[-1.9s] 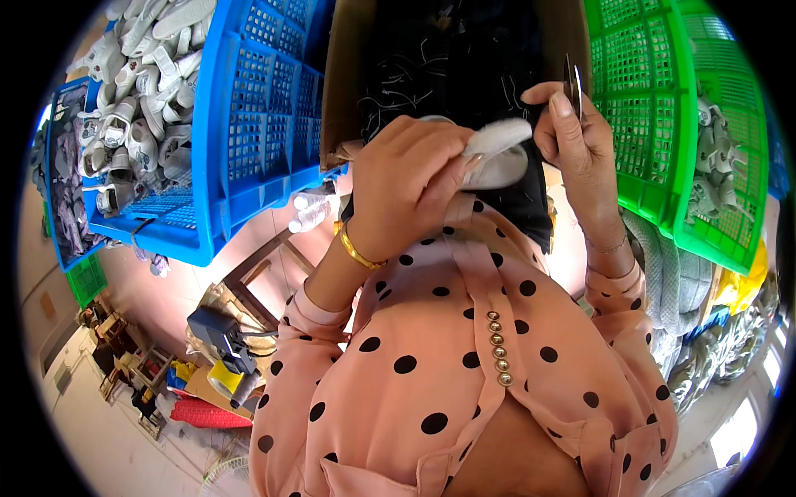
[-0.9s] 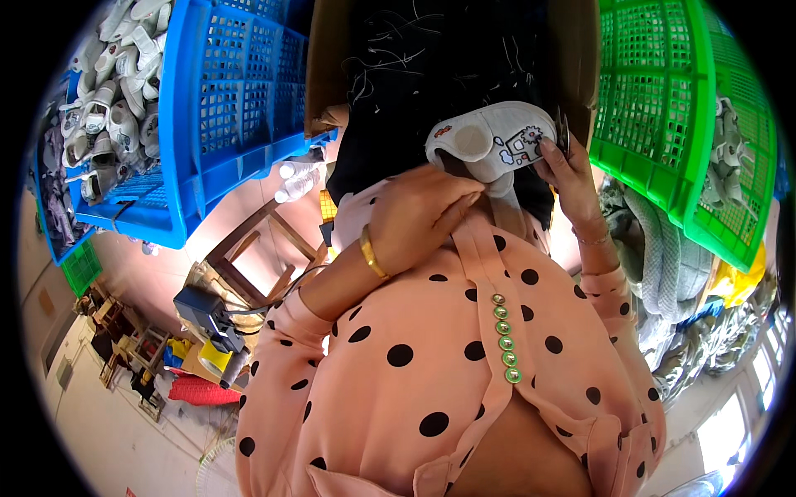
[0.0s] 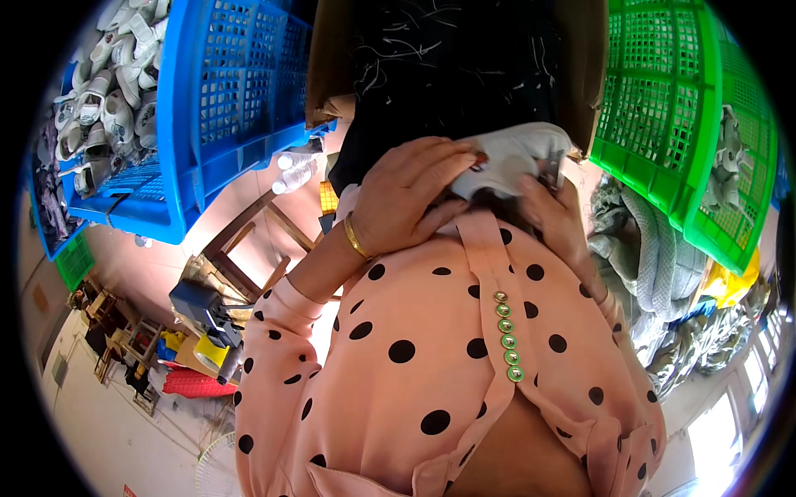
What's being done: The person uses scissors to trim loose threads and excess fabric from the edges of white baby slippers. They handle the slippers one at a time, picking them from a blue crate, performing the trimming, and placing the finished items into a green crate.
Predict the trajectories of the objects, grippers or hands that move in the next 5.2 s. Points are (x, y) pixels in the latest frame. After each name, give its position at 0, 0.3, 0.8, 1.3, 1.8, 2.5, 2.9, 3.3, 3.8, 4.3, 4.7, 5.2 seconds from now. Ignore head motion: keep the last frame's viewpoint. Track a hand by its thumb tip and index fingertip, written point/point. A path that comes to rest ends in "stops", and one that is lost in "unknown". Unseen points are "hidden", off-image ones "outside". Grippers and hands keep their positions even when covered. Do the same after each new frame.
white baby slipper with tractor print: (510, 162) (600, 156) (641, 156) (644, 126) (523, 123) (500, 140) (500, 134) (500, 134) (504, 136) (503, 134) (500, 136) (509, 131)
small metal thread scissors: (551, 170) (647, 191) (684, 196) (689, 177) (548, 140) (515, 152) (521, 144) (521, 157) (524, 155) (520, 154) (514, 154) (506, 147)
left hand: (460, 194)/(473, 162) outside unknown
right hand: (521, 179)/(521, 183) (617, 190)/(618, 180) (666, 189)/(661, 166) (666, 163)/(657, 153) (522, 149)/(516, 162) (489, 162)/(489, 169) (496, 152)/(492, 161) (501, 155)/(508, 157) (519, 170)/(552, 168) (513, 168)/(544, 168) (505, 158)/(513, 168) (505, 159)/(513, 168)

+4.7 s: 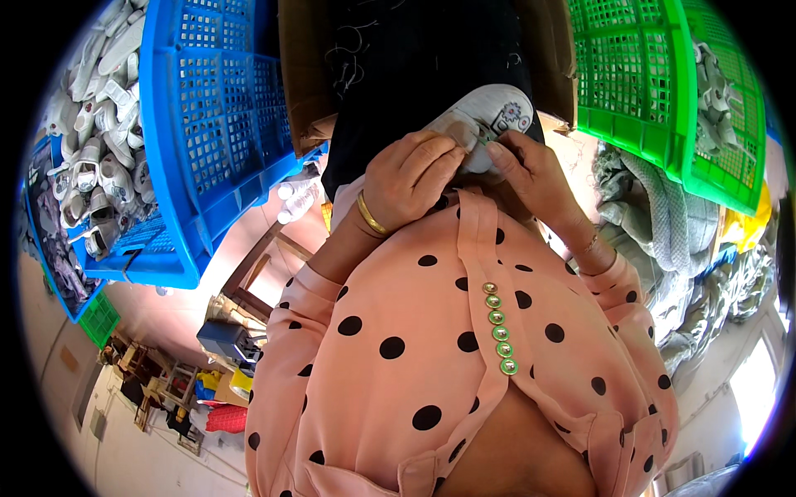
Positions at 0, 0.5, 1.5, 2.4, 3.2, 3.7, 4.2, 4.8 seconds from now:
small metal thread scissors: (498, 142) (489, 136) (499, 134) (496, 123) (482, 133) (495, 151) (501, 152) (481, 120)
left hand: (452, 156)/(458, 147) (469, 147)/(463, 132) (475, 142)/(462, 142) (460, 127)/(463, 135) (402, 101)/(402, 97) (451, 143)/(455, 136) (411, 104)/(411, 101) (439, 142)/(437, 119)
right hand: (488, 147)/(500, 155) (490, 149)/(501, 155) (495, 146)/(509, 142) (492, 139)/(533, 134) (486, 145)/(473, 118) (492, 147)/(476, 133) (492, 149)/(479, 127) (480, 132)/(471, 105)

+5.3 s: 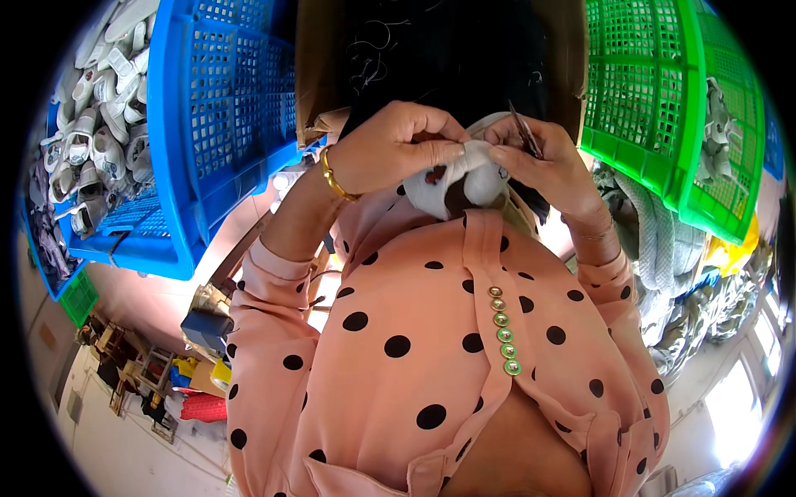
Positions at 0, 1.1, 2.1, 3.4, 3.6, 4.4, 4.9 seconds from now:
white baby slipper with tractor print: (463, 171) (465, 178) (456, 176) (487, 108) (473, 94) (487, 101) (497, 101)
small metal thread scissors: (526, 134) (497, 161) (513, 145) (527, 70) (532, 74) hidden hidden
left hand: (460, 153)/(467, 151) (459, 164)/(468, 157) (442, 155)/(449, 152) (433, 68)/(438, 45) (477, 153)/(477, 113) (492, 137)/(487, 118) (508, 158)/(495, 147)
right hand: (491, 154)/(485, 150) (487, 177)/(527, 178) (483, 150)/(485, 138) (507, 75)/(521, 85) (507, 79)/(513, 89) (528, 109)/(529, 135) (530, 132)/(529, 128)

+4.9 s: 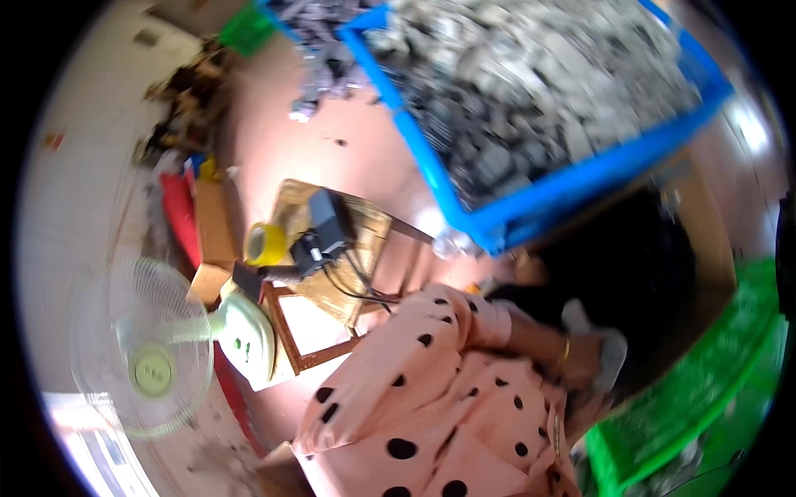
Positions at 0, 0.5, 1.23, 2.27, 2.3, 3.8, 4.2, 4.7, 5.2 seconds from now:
white baby slipper with tractor print: (604, 357) (587, 367) (572, 367) (566, 373) (566, 373) (561, 381) (565, 382) (564, 375) (605, 370)
small metal thread scissors: hidden (610, 368) (605, 379) (606, 385) (606, 385) (602, 377) (598, 386) (602, 385) (640, 378)
left hand: (577, 385)/(577, 375) (562, 375)/(569, 373) (596, 363)/(601, 360) (594, 365)/(594, 361) (594, 365)/(594, 361) (587, 367)/(589, 365) (584, 367)/(586, 366) (614, 324)/(633, 312) (631, 255)/(616, 260)
right hand: (600, 385)/(599, 383) (604, 378)/(607, 380) (599, 381)/(596, 383) (602, 394)/(613, 407) (603, 393)/(613, 406) (605, 401)/(603, 401) (595, 401)/(606, 403) (595, 389)/(601, 378) (630, 386)/(648, 372)

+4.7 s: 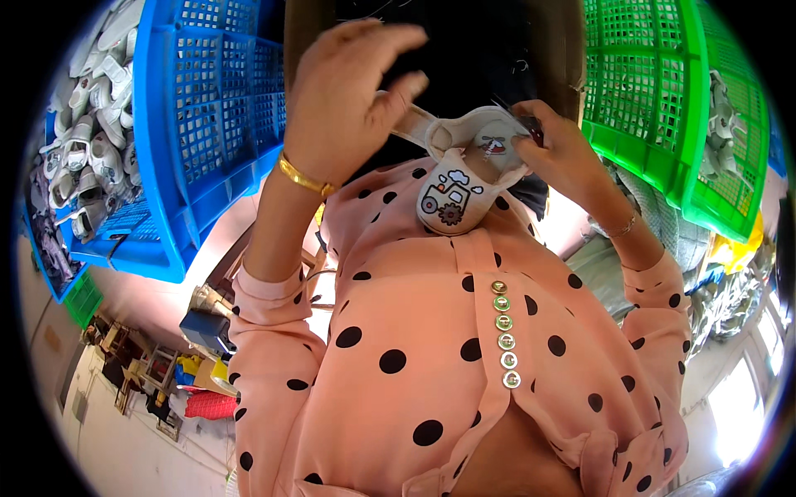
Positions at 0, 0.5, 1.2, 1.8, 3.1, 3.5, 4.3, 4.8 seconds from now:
white baby slipper with tractor print: (470, 168) (490, 123) (485, 129) (487, 131) (534, 43) (593, 25) hidden hidden
small metal thread scissors: (525, 125) (553, 78) (523, 106) (528, 111) (574, 75) (705, 93) (711, 70) (533, 72)
left hand: (418, 72)/(418, 32) (301, 10)/(313, 32) (419, 102)/(410, 91) (354, 44)/(344, 18) (509, 103)/(534, 85) (568, 110)/(579, 113) (111, 143)/(111, 139) (263, 74)/(255, 67)
right hand: (521, 141)/(517, 119) (551, 102)/(554, 60) (522, 122)/(515, 70) (532, 126)/(517, 70) (560, 86)/(584, 36) (661, 67)/(657, 11) (731, 72)/(691, 40) (546, 50)/(519, 68)

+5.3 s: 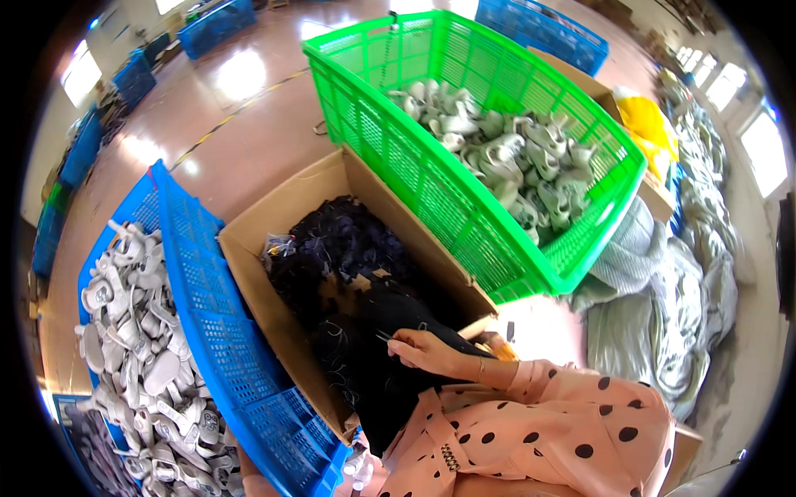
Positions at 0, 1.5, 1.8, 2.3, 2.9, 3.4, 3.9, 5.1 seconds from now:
white baby slipper: hidden hidden (433, 390) (431, 397) (429, 395) (421, 394) (423, 393) (408, 397)
small metal thread scissors: (391, 339) hidden (443, 352) (450, 373) (443, 370) (429, 366) (419, 372) (413, 372)
left hand: (237, 415)/(230, 415) (540, 484)/(546, 481) (403, 386)/(390, 383) (428, 405)/(417, 379) (410, 386)/(407, 376) (390, 375)/(392, 374) (390, 371)/(392, 369) (387, 390)/(381, 392)
right hand: (389, 344)/(391, 356) (425, 383)/(450, 388) (433, 369)/(453, 381) (439, 391)/(436, 397) (432, 390)/(429, 393) (428, 380)/(441, 363) (421, 385)/(441, 366) (412, 383)/(424, 370)

